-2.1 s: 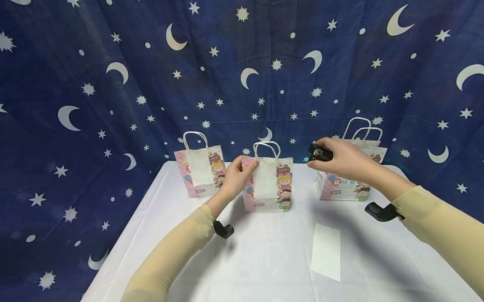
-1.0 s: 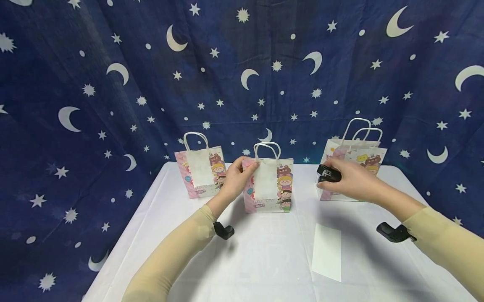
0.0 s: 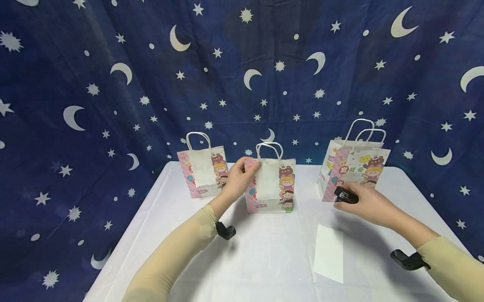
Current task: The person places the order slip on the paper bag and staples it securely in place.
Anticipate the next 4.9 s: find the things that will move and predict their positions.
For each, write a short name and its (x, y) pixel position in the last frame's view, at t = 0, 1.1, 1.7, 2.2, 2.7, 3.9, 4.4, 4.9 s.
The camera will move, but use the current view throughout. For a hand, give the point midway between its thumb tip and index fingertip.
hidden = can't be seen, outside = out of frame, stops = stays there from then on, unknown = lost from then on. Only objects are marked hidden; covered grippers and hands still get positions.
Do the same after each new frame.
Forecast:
black stapler: (348, 196) (381, 225) (391, 233) (390, 236) stops
right hand: (339, 197) (368, 216) (381, 220) (381, 223) (380, 222) (386, 219) (389, 219) (390, 219)

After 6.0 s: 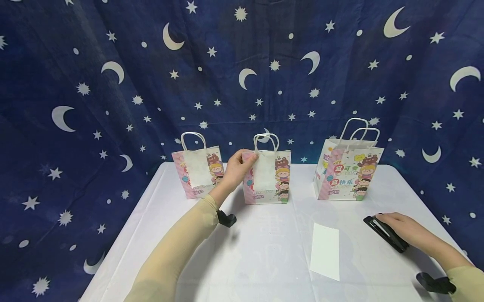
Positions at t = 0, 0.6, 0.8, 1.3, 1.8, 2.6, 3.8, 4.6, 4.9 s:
left hand: (258, 156) (259, 154) (259, 154) (256, 150) (247, 146) (250, 154) (288, 193) (306, 214) (312, 221)

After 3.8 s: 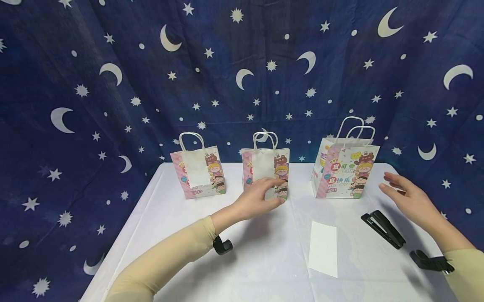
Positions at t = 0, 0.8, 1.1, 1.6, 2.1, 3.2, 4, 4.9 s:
white paper order slip: (323, 248) (323, 248) (323, 248) (323, 248) (323, 248) (323, 248) (323, 247) (328, 205)
left hand: (286, 192) (304, 212) (310, 219) (314, 227) (316, 230) (319, 235) (316, 232) (323, 192)
right hand: (387, 179) (383, 168) (382, 165) (379, 159) (376, 150) (372, 146) (365, 154) (361, 156)

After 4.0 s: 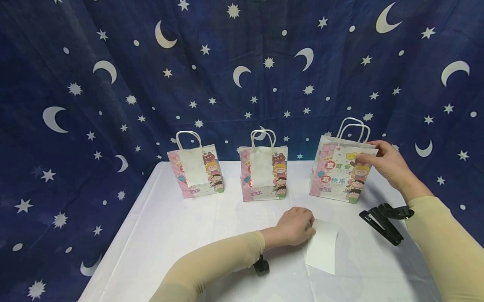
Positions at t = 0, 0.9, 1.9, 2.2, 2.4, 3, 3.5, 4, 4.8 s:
cartoon-printed paper bag: (343, 169) (341, 173) (339, 174) (339, 175) (339, 174) (338, 175) (338, 175) (338, 176) (338, 179)
white paper order slip: (321, 245) (327, 203) (338, 183) (338, 177) (337, 174) stops
left hand: (315, 230) (322, 190) (331, 168) (330, 161) (330, 158) (332, 157) (332, 158) (326, 150) (331, 145)
right hand: (363, 151) (359, 153) (356, 157) stops

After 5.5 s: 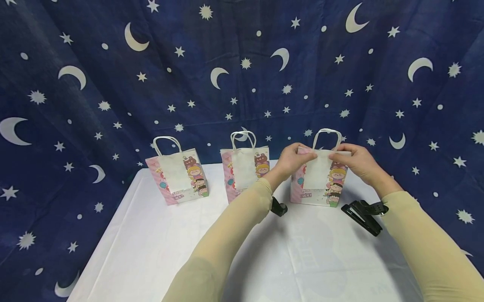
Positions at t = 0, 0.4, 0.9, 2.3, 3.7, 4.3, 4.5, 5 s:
black stapler: (361, 218) (361, 218) (361, 218) (361, 218) (360, 220) (382, 195) (384, 183) (376, 157)
right hand: (334, 156) (334, 157) (338, 157) (362, 205) (358, 213) (379, 185) (383, 172) (369, 146)

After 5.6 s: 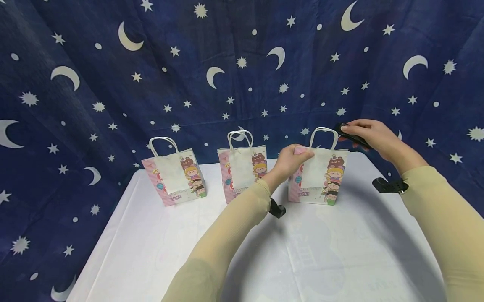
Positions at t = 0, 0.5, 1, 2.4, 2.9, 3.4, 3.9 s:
black stapler: (354, 137) (342, 134) (331, 139) (318, 150) stops
right hand: (346, 127) (332, 128) (325, 137) (317, 156) stops

